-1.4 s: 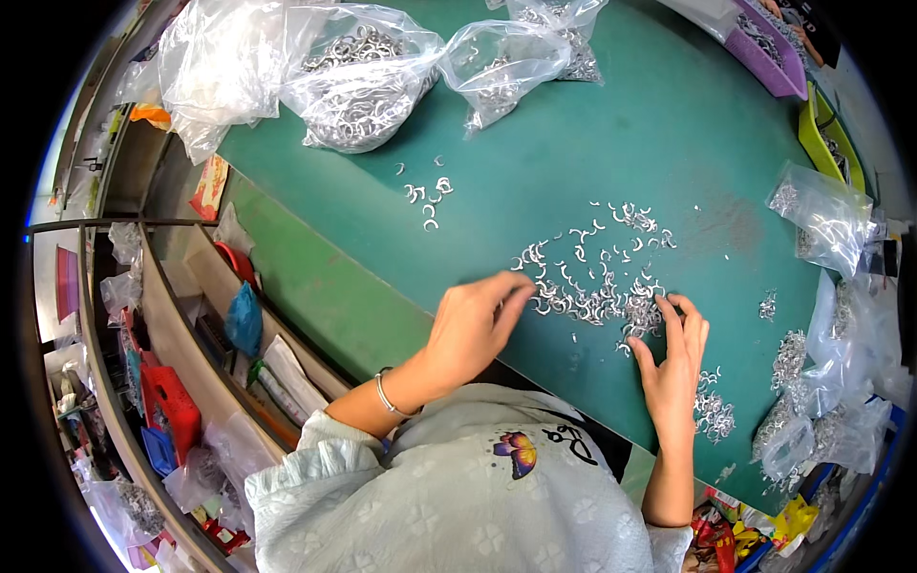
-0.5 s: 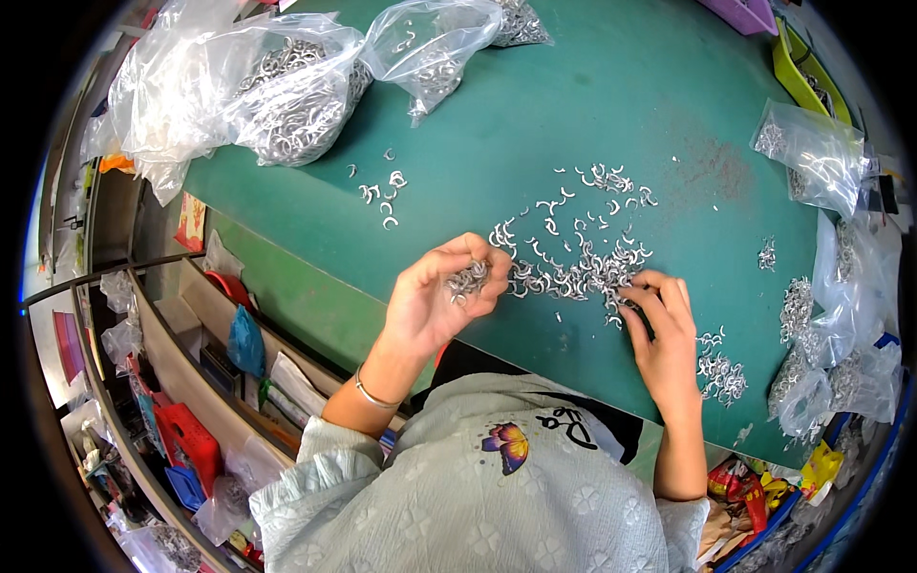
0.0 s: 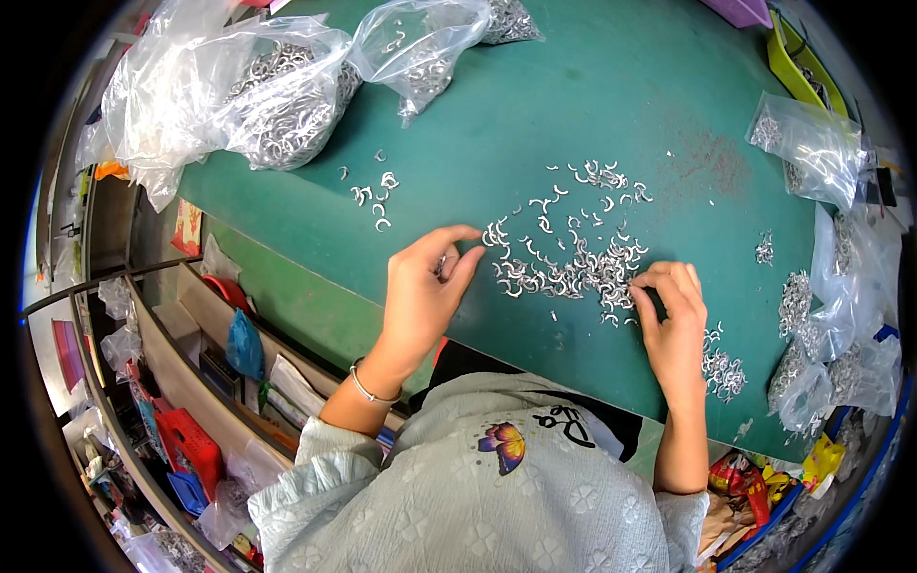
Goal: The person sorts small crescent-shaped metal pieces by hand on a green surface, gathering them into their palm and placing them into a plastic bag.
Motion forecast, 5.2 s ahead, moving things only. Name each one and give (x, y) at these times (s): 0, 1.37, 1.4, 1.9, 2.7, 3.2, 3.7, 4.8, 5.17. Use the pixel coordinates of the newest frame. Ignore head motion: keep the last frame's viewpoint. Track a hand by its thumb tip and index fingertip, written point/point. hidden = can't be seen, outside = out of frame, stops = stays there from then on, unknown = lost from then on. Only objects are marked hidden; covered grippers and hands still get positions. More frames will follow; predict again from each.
handful of crescent metal pieces: (440, 266) (467, 274) (468, 273) (480, 312) (480, 284) (480, 269) (473, 289) (467, 288) (451, 301)
left hand: (477, 254)/(474, 236) (507, 268)/(521, 269) (507, 269)/(522, 270) (492, 288)/(507, 311) (518, 271)/(518, 260) (517, 268)/(515, 267) (492, 251)/(497, 266) (487, 290)/(491, 297) (450, 261)/(463, 280)
right hand: (637, 292)/(643, 278) (615, 270)/(618, 259) (615, 270)/(618, 259) (633, 273)/(627, 255) (570, 284)/(573, 274) (585, 279)/(590, 273) (619, 268)/(616, 259) (600, 294)/(598, 276) (527, 306)/(529, 294)

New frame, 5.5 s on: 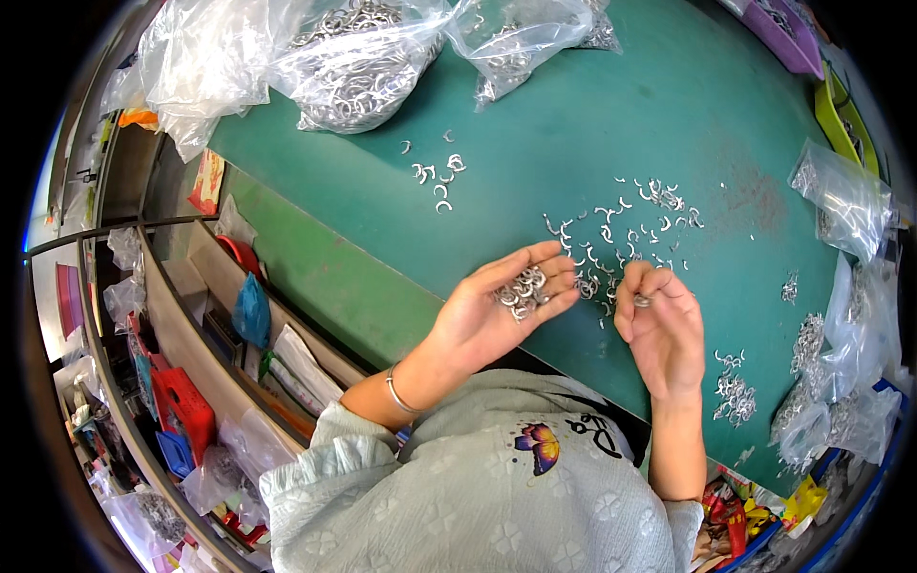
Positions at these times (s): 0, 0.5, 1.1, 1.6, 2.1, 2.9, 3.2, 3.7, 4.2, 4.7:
handful of crescent metal pieces: (521, 292) (592, 340) (553, 296) (433, 241) (405, 245) (398, 256) (376, 278) (384, 265) (379, 243) (342, 272)
small cluster of crescent metal pieces: (438, 173) (438, 173) (438, 173) (438, 173) (436, 193) (443, 200) (428, 191) hidden hidden hidden
left hand: (514, 244)/(553, 243) (595, 273)/(641, 285) (547, 246)/(581, 234) (402, 220)/(424, 168) (374, 221)/(394, 181) (350, 242)/(378, 193) (335, 277)/(344, 237) (354, 267)/(351, 230) (379, 259)/(378, 223) (317, 231)/(326, 219)
right hand: (658, 296)/(643, 292) (640, 345)/(590, 324) (650, 289)/(627, 248) (494, 159)/(475, 127) (444, 176)/(429, 157) (460, 219)/(439, 176) (433, 209)/(431, 166) (381, 272)/(377, 223) (362, 300)/(343, 267) (549, 317)/(534, 297)

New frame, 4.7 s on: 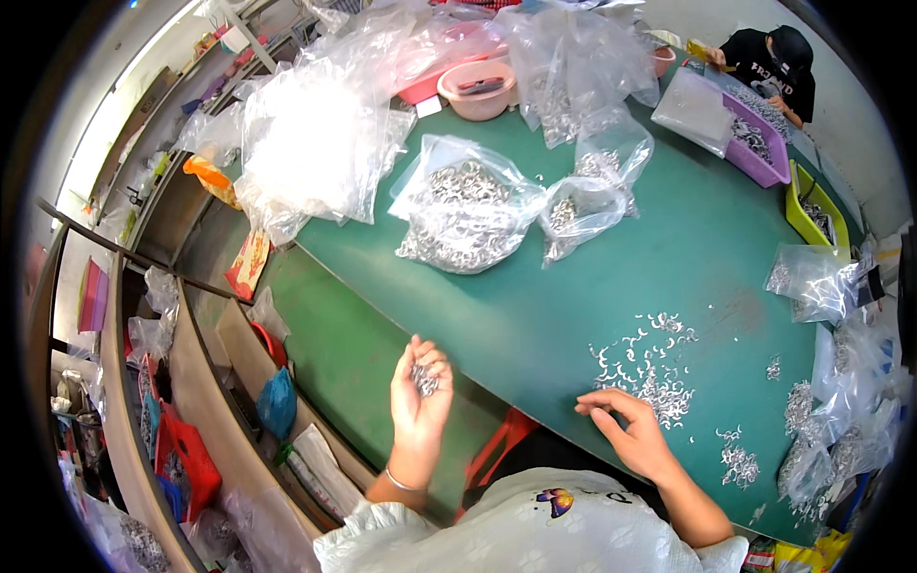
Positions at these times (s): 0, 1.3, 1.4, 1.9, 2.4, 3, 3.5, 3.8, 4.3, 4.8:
large pile of crescent metal pieces: (652, 375) (652, 375) (652, 375) (648, 374) (648, 370) (648, 369) (637, 365) stops
left hand: (407, 342)/(416, 334) (590, 159)/(614, 149) (627, 234)/(660, 225) (613, 407)/(633, 390) (624, 385)/(639, 366) (617, 377)/(622, 372) (606, 353)/(607, 348) (582, 364)/(599, 352) (597, 389)/(602, 377) (592, 376)/(595, 367)
right hand: (591, 413)/(580, 400) (670, 437)/(681, 409) (653, 449)/(669, 411) (657, 431)/(668, 398) (653, 423)/(660, 396) (669, 418)/(673, 396) (620, 431)/(623, 394) (634, 419)/(641, 396) (607, 411)/(613, 399) (609, 415)/(614, 399)

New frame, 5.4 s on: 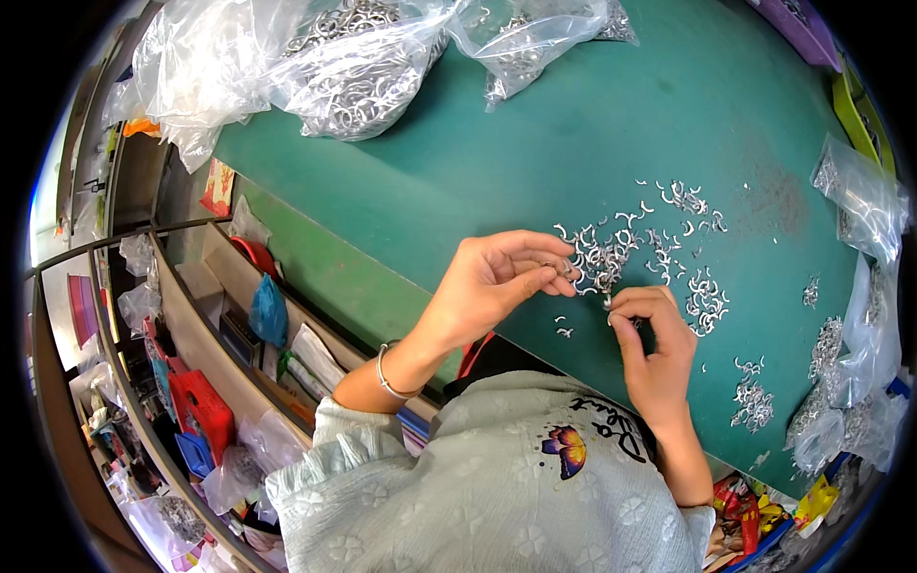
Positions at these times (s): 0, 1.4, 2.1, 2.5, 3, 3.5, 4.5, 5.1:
large pile of crescent metal pieces: (626, 258) (621, 268) (636, 266) (636, 266) (636, 266) (636, 266) (667, 287) (671, 302)
pinch of crescent metal pieces: (563, 268) (520, 259) hidden hidden hidden hidden hidden hidden
left hand: (552, 272)/(569, 249) (506, 253)/(506, 258) (576, 248)/(573, 231) (616, 311)/(597, 258) (611, 220)/(635, 201) outside (642, 285)/(664, 230) (648, 280)/(667, 271)
right hand: (611, 316)/(619, 312) (625, 308)/(625, 276) (644, 242)/(653, 188) (693, 233)/(696, 187) (693, 335)/(688, 302) (676, 362)/(675, 340) (677, 278)/(691, 258) (686, 276)/(694, 268)

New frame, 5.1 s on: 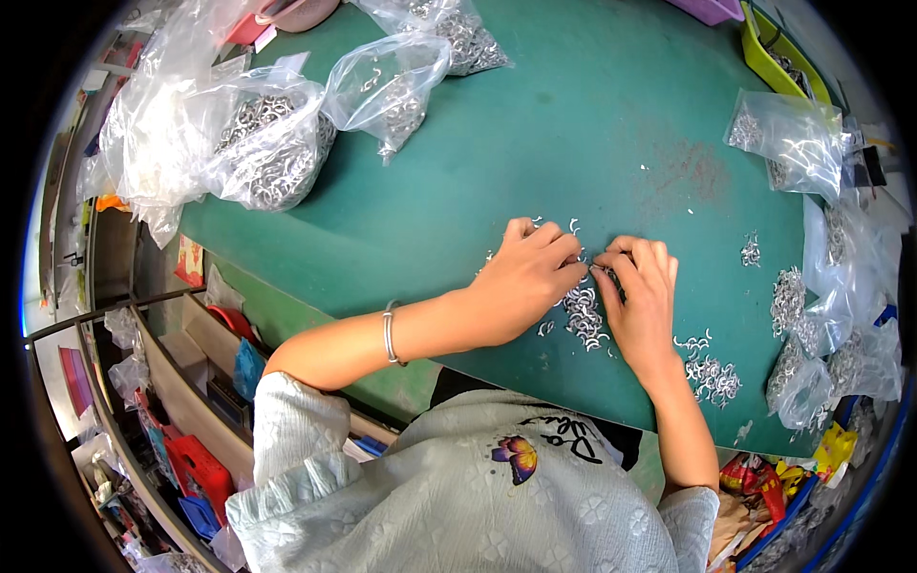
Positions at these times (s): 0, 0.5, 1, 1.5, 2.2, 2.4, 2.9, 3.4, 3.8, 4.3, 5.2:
large pile of crescent metal pieces: (576, 298) (544, 273) (544, 273) (544, 273) (544, 273) (544, 273) (544, 273) (527, 279) (536, 288) (536, 288) (554, 291)
few crescent metal pieces: hidden hidden (557, 344) (563, 317) (569, 286) (571, 276) (521, 244) (489, 233) (475, 227) (401, 5) hidden
left hand: (562, 283)/(579, 270) (560, 288)/(559, 281) (566, 314)/(570, 323) (552, 317)/(558, 307) (568, 278)/(572, 267) (573, 283)/(571, 270) (535, 246)/(537, 241) (489, 218)/(512, 210) (471, 209)/(501, 189) outside (533, 323)/(550, 268)
right hand: (601, 270)/(605, 261) (617, 289)/(618, 278) (584, 341)/(584, 326) (604, 288)/(610, 277) (609, 305)/(617, 301) (612, 309)/(620, 311) (599, 314)/(607, 286) (545, 326)/(550, 271) (594, 331)/(596, 309) (615, 302)/(611, 295) (556, 372)/(575, 303)

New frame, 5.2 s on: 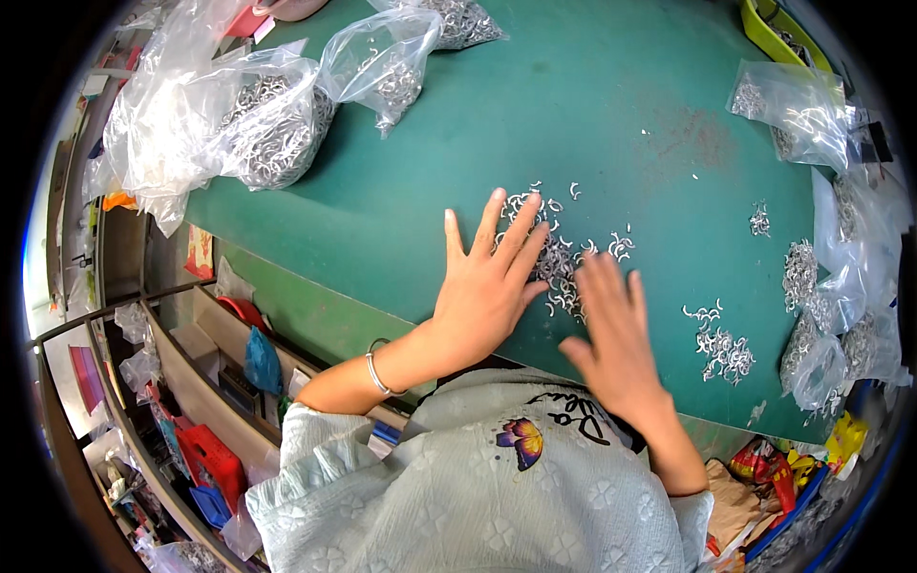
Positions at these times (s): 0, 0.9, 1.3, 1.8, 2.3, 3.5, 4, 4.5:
large pile of crescent metal pieces: (556, 258) (524, 235) stops
left hand: (537, 295)/(553, 237) (554, 313)/(569, 294) (554, 338)/(578, 316) (544, 329)/(556, 312) (554, 351)/(568, 341) (563, 304)/(575, 290) (556, 343)/(576, 322) (537, 322)/(545, 298)
right hand: (562, 346)/(579, 272) (586, 365)/(595, 306) (605, 353)/(613, 302) (596, 373)/(605, 327) (594, 372)/(602, 333) (588, 373)/(594, 325) (582, 387)/(591, 333) (574, 360)/(577, 301)

